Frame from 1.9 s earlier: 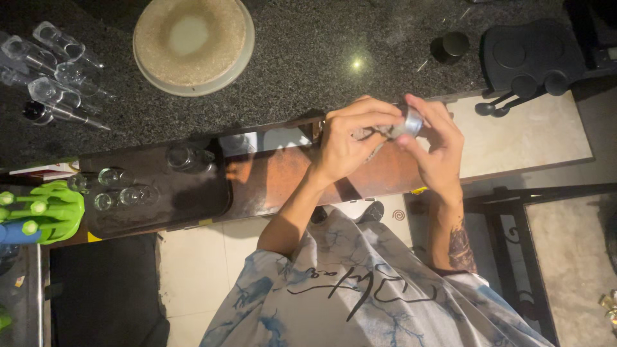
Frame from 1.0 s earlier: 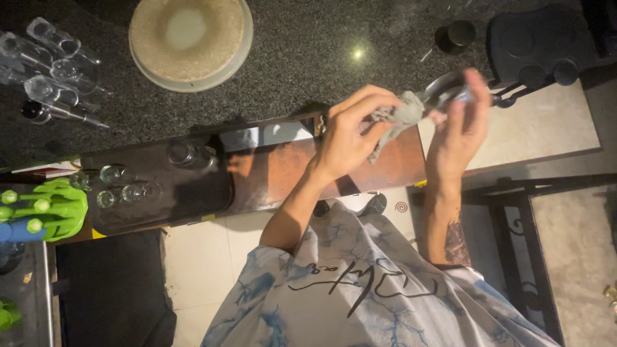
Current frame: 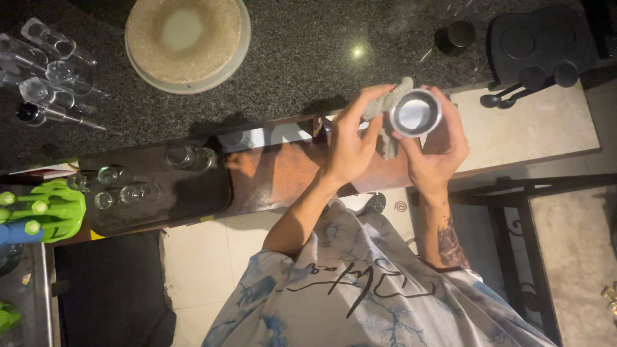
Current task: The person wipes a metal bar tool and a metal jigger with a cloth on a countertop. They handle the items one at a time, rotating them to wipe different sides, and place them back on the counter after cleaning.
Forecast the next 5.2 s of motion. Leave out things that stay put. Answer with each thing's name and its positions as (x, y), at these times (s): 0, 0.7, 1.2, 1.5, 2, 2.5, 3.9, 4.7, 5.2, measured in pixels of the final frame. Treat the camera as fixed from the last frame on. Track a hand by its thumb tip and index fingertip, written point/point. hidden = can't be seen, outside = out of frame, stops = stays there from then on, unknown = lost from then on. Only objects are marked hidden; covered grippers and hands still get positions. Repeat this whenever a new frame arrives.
round metal filter basket: (415, 113) (420, 109) (418, 109) (422, 105) (408, 119) (422, 108) (408, 123) (416, 119) (405, 134)
small grey cloth: (388, 109) (384, 120) (385, 116) (388, 122) (383, 120) (387, 129) (383, 121) (389, 124) (385, 120)
left hand: (383, 118)/(389, 90) (383, 123)/(388, 93) (382, 120)/(384, 94) (383, 120)/(387, 94) (376, 119)/(387, 97) (392, 123)/(395, 107) (381, 125)/(389, 108) (380, 130)/(394, 112) (380, 126)/(393, 111)
right hand: (398, 127)/(441, 86) (398, 124)/(441, 90) (394, 126)/(431, 84) (396, 123)/(433, 89) (391, 133)/(427, 96) (398, 126)/(441, 93) (395, 136)/(420, 101) (399, 131)/(422, 91) (391, 142)/(414, 101)

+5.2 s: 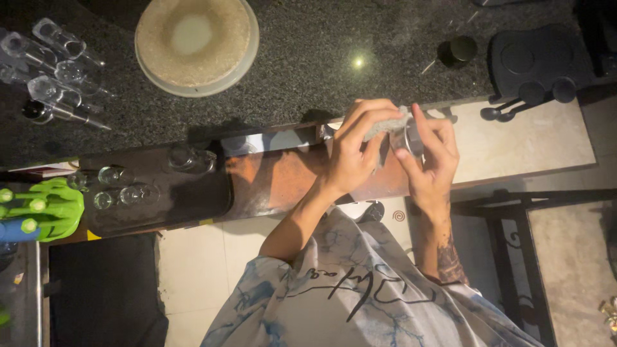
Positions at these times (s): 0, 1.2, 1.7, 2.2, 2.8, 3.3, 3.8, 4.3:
round metal filter basket: (407, 139) (410, 137) (423, 128) (402, 138) (410, 136) (425, 131) (424, 127) (408, 124)
small grey cloth: (388, 125) (386, 128) (386, 132) (380, 126) (377, 129) stops
left hand: (382, 131)/(396, 116) (386, 134)/(396, 120) (385, 138)/(397, 123) (385, 128)/(392, 115) (382, 128)/(391, 113) (385, 133)/(391, 119) (386, 136)/(391, 119) (384, 142)/(383, 115)
right hand: (393, 147)/(416, 107) (384, 152)/(420, 110) (391, 143)/(428, 105) (389, 150)/(420, 113) (389, 149)/(431, 122) (395, 143)/(446, 134) (397, 141)/(444, 124) (395, 142)/(422, 107)

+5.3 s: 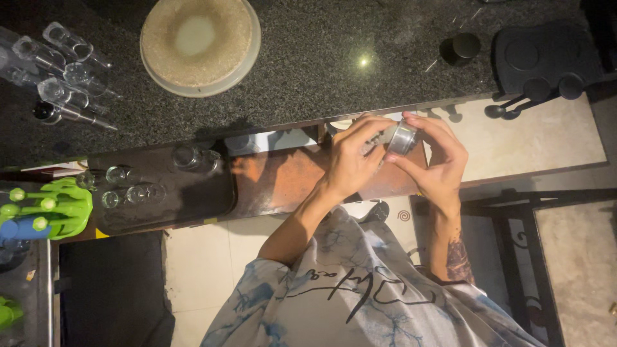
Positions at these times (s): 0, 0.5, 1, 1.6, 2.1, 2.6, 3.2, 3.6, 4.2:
small grey cloth: (379, 139) (386, 147) (389, 149) (377, 129) (384, 136) (375, 131) (385, 138) (391, 144) (380, 131)
left hand: (384, 143)/(392, 123) (400, 151)/(403, 139) (392, 152)/(398, 138) (384, 137)/(388, 119) (385, 136)/(388, 124) (383, 135)/(380, 125) (387, 138)/(387, 135) (391, 140)/(390, 135) (385, 135)/(386, 121)
right hand: (391, 160)/(410, 124) (408, 144)/(410, 122) (400, 147)/(409, 116) (388, 147)/(403, 114) (392, 142)/(401, 113) (393, 151)/(400, 123) (395, 133)/(394, 117) (402, 131)/(392, 119) (400, 139)/(397, 114)

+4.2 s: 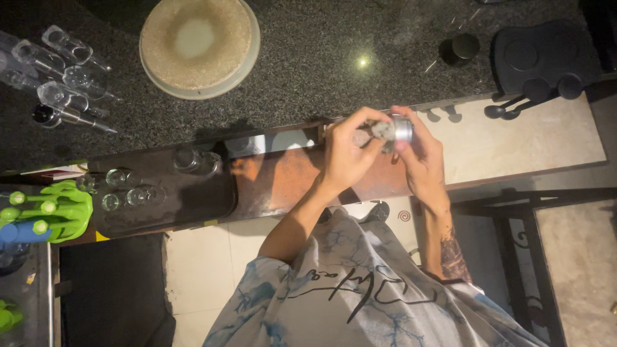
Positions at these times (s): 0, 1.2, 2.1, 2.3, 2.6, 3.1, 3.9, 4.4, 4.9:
round metal filter basket: (402, 130) (396, 130) (405, 130) (405, 128) (407, 127) (403, 127) (436, 109) (416, 120) (437, 103)
small grey cloth: (378, 133) (371, 123) (387, 140) (379, 129) (392, 139) (380, 129) (391, 125) (374, 113) (392, 129)
left hand: (382, 137)/(384, 124) (377, 130)/(380, 116) (389, 136)/(390, 128) (383, 135)/(385, 124) (388, 139)/(388, 130) (386, 132)/(387, 122) (394, 130)/(396, 108) (379, 119)/(376, 103) (396, 132)/(397, 115)
right hand: (397, 140)/(394, 116) (387, 145)/(395, 113) (404, 132)/(395, 115) (399, 137)/(395, 112) (406, 130)/(392, 113) (394, 139)/(395, 112) (410, 129)/(457, 96) (394, 135)/(435, 93) (412, 120)/(453, 86)

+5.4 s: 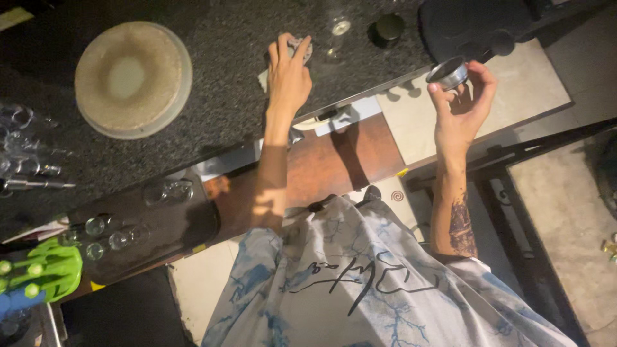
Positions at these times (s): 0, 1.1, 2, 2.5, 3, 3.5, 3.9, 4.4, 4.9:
round metal filter basket: (448, 74) (448, 40) (504, 65) stops
small grey cloth: (287, 60) (250, 115) (250, 115) (250, 115) (250, 115) (250, 115) (250, 115) (313, 120) (260, 119)
round brown serving tray with beige underside: (133, 80) (133, 80) (133, 80) (133, 80) (133, 80) (91, 146) (183, 96) (294, 71) (310, 64)
left hand: (304, 70)/(309, 36) (424, 75)/(434, 35) (408, 73)/(424, 31) (187, 116)/(154, 109) (123, 126)/(80, 132) (141, 120)/(90, 128) (190, 79)/(162, 69) (375, 103)/(362, 67) (270, 105)/(261, 106)
right hand: (430, 88)/(472, 63) (436, 54)/(461, 24) (435, 39)/(469, 12) (247, 78)/(247, 53) (178, 84)/(200, 58) (184, 88)/(199, 54) (236, 43)/(257, 23) (326, 64)/(313, 49) (338, 93)/(321, 88)

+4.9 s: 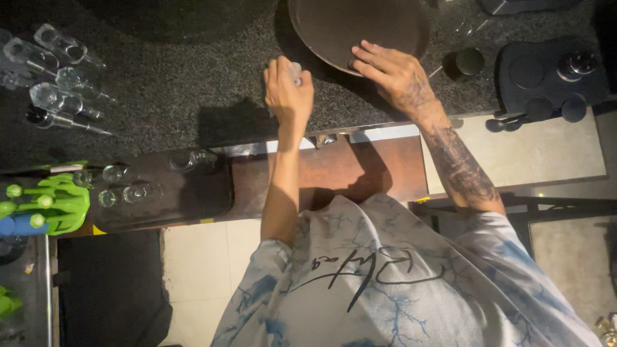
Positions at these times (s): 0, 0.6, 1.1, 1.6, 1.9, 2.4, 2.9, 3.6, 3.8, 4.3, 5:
small grey cloth: (292, 75) (285, 82) (281, 85) (241, 97) (185, 119) (182, 120) (182, 120) (217, 129) (225, 156) (300, 169) (423, 200)
round brown serving tray with beige underside: (359, 19) (350, 36) (349, 36) (332, 64) stops
black and silver round metal tool: (39, 117) (39, 117) (39, 117) hidden hidden hidden (70, 145) (190, 141) (238, 133) (303, 147) (408, 163)
left hand: (301, 73)/(293, 72) (297, 76)/(286, 47) (295, 77)/(290, 55) (266, 81)/(259, 61) (233, 97)/(203, 75) (72, 155)/(41, 158) (72, 144)/(47, 141) (192, 157)/(173, 135) (243, 151)/(222, 123) (306, 166)/(294, 135) (413, 180)/(408, 146)
right hand: (373, 73)/(358, 63) (352, 98)/(353, 74) (347, 100)/(349, 75) (337, 96)/(337, 74) (297, 93)/(295, 73) (170, 139)/(156, 118) (174, 132)/(168, 114) (252, 121)/(238, 99) (263, 151)/(248, 121) (316, 160)/(320, 137) (416, 179)/(421, 163)

